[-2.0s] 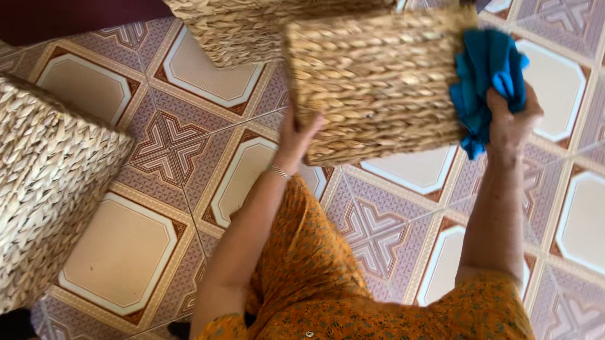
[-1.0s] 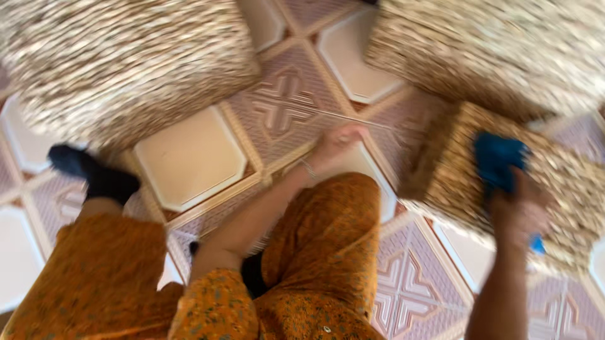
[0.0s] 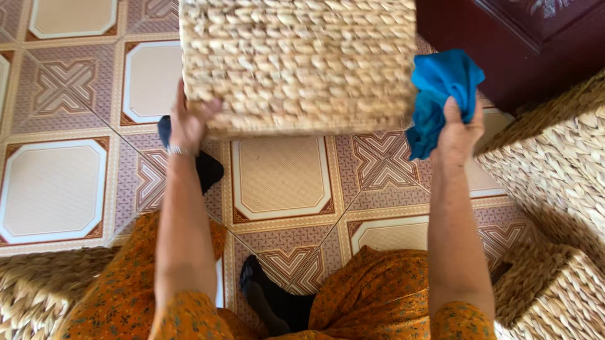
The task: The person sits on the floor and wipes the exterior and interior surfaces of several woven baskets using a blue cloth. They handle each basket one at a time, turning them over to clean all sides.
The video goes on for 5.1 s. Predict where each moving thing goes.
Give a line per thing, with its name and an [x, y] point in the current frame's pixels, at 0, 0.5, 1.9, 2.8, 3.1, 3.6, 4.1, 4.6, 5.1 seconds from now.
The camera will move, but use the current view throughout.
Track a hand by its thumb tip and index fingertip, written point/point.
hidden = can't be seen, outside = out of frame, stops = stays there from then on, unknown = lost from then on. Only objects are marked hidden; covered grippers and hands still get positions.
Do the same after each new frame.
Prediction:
blue cloth: [442, 94] [464, 165] [386, 110] [447, 67] [396, 89] [311, 125] [298, 155] [501, 111] [268, 234]
large woven basket: [298, 66] [324, 113] [340, 154] [337, 152] [343, 155] [352, 152] [353, 145] [345, 155] [346, 137]
left hand: [219, 100]/[183, 78] [250, 192]/[211, 159] [290, 253]/[226, 206] [282, 258]/[228, 210] [285, 257]/[217, 206] [295, 256]/[228, 213] [292, 259]/[227, 211] [298, 260]/[228, 209] [275, 247]/[234, 209]
right hand: [449, 96]/[460, 85] [477, 167]/[491, 157] [407, 135]/[413, 111] [450, 89]/[458, 67] [395, 115]/[395, 100] [362, 146]/[359, 127] [313, 191]/[316, 185] [510, 142]/[527, 132] [287, 282]/[280, 269]

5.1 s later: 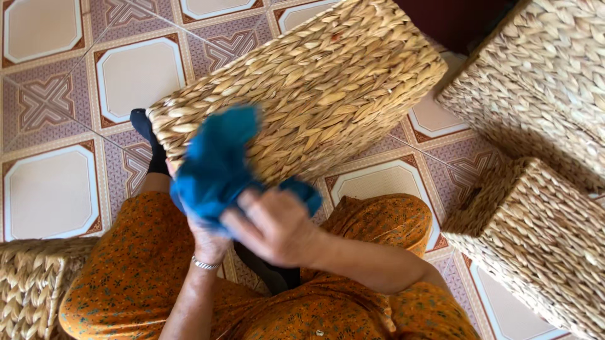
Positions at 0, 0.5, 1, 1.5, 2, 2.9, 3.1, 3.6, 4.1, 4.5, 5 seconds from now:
blue cloth: [222, 170] [436, 56] [232, 183] [392, 79] [437, 68] [270, 132] [395, 49] [231, 160] [394, 53] [193, 165] [396, 68]
large woven basket: [301, 99] [292, 109] [301, 103] [280, 117] [286, 105] [297, 110] [286, 113] [304, 93] [281, 110] [302, 101] [279, 118]
left hand: [246, 202]/[198, 169] [253, 203]/[181, 168] [232, 195]/[177, 163] [247, 195]/[181, 159] [238, 197]/[186, 162] [242, 206]/[190, 164] [242, 205]/[189, 166] [224, 192]/[172, 150] [250, 207]/[181, 164] [237, 205]/[180, 167] [239, 207]/[168, 169]
right hand: [250, 213]/[238, 198] [438, 78]/[452, 71] [244, 237]/[234, 225] [414, 95]/[427, 89] [460, 77]/[486, 48] [300, 132]/[297, 123] [424, 65]/[436, 40] [220, 214]/[218, 198] [417, 56]/[424, 44] [193, 249]/[178, 217] [425, 87]/[437, 64]

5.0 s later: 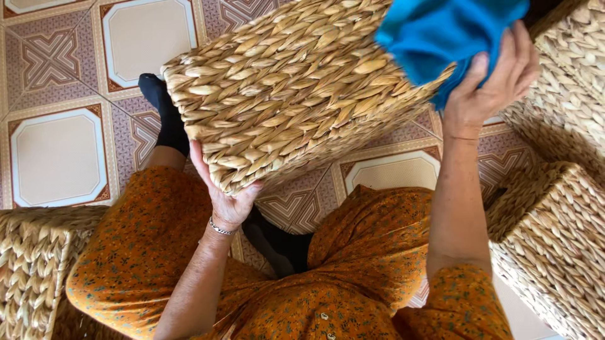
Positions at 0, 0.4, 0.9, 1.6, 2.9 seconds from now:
blue cloth: [446, 36] [280, 113] [360, 47] [442, 43] [456, 104]
large woven basket: [307, 90] [332, 77] [315, 84] [304, 91] [330, 82]
left hand: [259, 185]/[188, 139] [257, 189]/[185, 151] [269, 182]/[200, 138] [268, 189]/[256, 166] [280, 190]/[263, 168]
right hand: [479, 61]/[498, 33] [238, 210]/[235, 177] [414, 41]/[424, 26] [433, 52]/outside [483, 73]/[494, 61]

